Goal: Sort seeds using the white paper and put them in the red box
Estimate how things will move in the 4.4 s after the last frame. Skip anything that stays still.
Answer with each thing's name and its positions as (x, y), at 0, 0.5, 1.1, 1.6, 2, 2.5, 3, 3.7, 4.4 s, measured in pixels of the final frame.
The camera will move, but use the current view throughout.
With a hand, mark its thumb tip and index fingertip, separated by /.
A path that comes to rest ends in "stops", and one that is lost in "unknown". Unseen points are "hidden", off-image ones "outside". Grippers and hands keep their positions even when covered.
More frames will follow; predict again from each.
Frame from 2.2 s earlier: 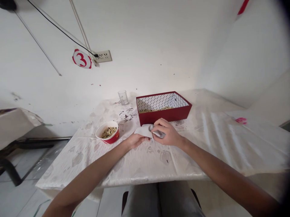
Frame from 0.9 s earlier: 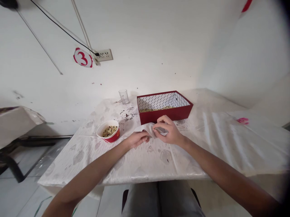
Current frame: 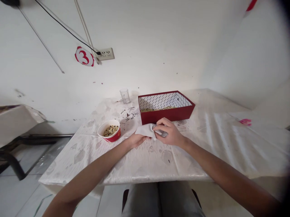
left hand: (152, 134)/(152, 130) (151, 132)/(152, 130) (152, 131)/(152, 127) (153, 132)/(154, 126) (153, 133)/(155, 125) (152, 130)/(154, 124) (151, 130)/(153, 125) (149, 129)/(150, 129) (151, 130)/(153, 124)
right hand: (156, 132)/(153, 131) (157, 129)/(154, 127) (155, 131)/(151, 131) (156, 129)/(153, 129) (156, 127)/(154, 127) (156, 128)/(153, 127) (156, 128)/(154, 129) (111, 123)/(116, 124) (158, 114)/(157, 113)

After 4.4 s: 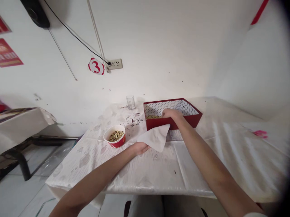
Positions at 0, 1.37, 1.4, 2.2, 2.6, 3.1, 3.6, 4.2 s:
white paper sheet: (156, 137) (155, 136) (153, 135) (153, 134) (153, 133) (153, 132) (152, 131) (151, 131)
left hand: (157, 137)/(159, 131) (158, 140)/(160, 132) (158, 140)/(160, 132) (155, 139)/(156, 132) (157, 137)/(155, 127) (156, 136)/(155, 126) (155, 136)/(155, 129) (156, 136)/(155, 129)
right hand: (164, 120)/(163, 119) (153, 127)/(154, 129) (155, 130)/(155, 132) (160, 132)/(159, 131) (161, 131)/(158, 130) (163, 130)/(161, 128) (160, 135)/(158, 133) (160, 133)/(159, 133)

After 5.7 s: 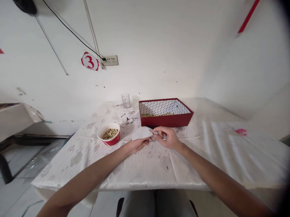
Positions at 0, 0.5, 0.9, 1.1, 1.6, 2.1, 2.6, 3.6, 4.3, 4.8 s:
white paper sheet: (143, 133) (143, 133) (142, 133) (143, 132) (143, 133) (143, 134) (143, 134) (143, 135) (146, 135) (149, 136)
left hand: (152, 135)/(150, 136) (150, 135)/(150, 135) (150, 135)/(149, 134) (150, 134)/(150, 134) (150, 135)/(149, 134) (151, 136)/(149, 139) (149, 132)/(150, 130) (150, 136)/(150, 133) unknown
right hand: (155, 135)/(153, 132) (154, 134)/(153, 133) (154, 134)/(152, 132) (154, 133)/(152, 132) (154, 132)/(153, 131) (155, 131)/(154, 131) (154, 132)/(152, 131) (153, 134)/(151, 133) (124, 133)/(128, 136) (135, 108)/(136, 111)

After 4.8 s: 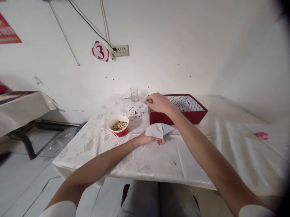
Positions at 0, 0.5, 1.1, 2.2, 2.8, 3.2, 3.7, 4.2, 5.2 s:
left hand: (165, 139)/(164, 143) (161, 132)/(162, 129) (156, 127)/(158, 124) (162, 132)/(161, 124) (163, 133)/(163, 128) (162, 130)/(162, 130) (163, 132)/(163, 129) (163, 132)/(164, 133) (162, 132)/(164, 129)
right hand: (145, 102)/(146, 105) (173, 118)/(170, 116) (174, 118)/(174, 118) (167, 132)/(165, 129) (167, 131)/(166, 130) (165, 132)/(167, 130) (166, 131)/(166, 129) (165, 131)/(166, 131) (167, 130)/(165, 128)

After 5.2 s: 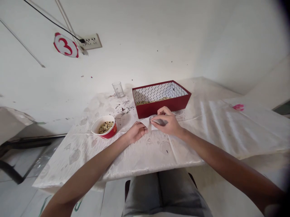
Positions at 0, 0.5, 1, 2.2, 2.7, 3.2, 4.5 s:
left hand: (150, 124)/(151, 121) (150, 124)/(152, 121) (150, 125)/(150, 118) (146, 120)/(145, 119) (149, 122)/(149, 118) (151, 124)/(152, 124) (150, 123)/(152, 117)
right hand: (153, 122)/(152, 120) (153, 122)/(152, 122) (155, 120)/(154, 118) (159, 118)/(157, 117) (157, 121)/(155, 120) stops

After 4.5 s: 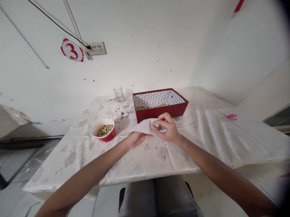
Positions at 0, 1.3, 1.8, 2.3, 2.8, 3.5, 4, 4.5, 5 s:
white paper sheet: (146, 127) (145, 127) (145, 127) (144, 130) (145, 133) (143, 130) (145, 128) stops
left hand: (149, 128)/(151, 122) (152, 129)/(151, 123) (149, 128)/(149, 122) (146, 128)/(149, 124) (148, 129)/(149, 128) (146, 126)/(145, 127) (151, 129)/(151, 125) (151, 130)/(151, 127) (152, 130)/(153, 126)

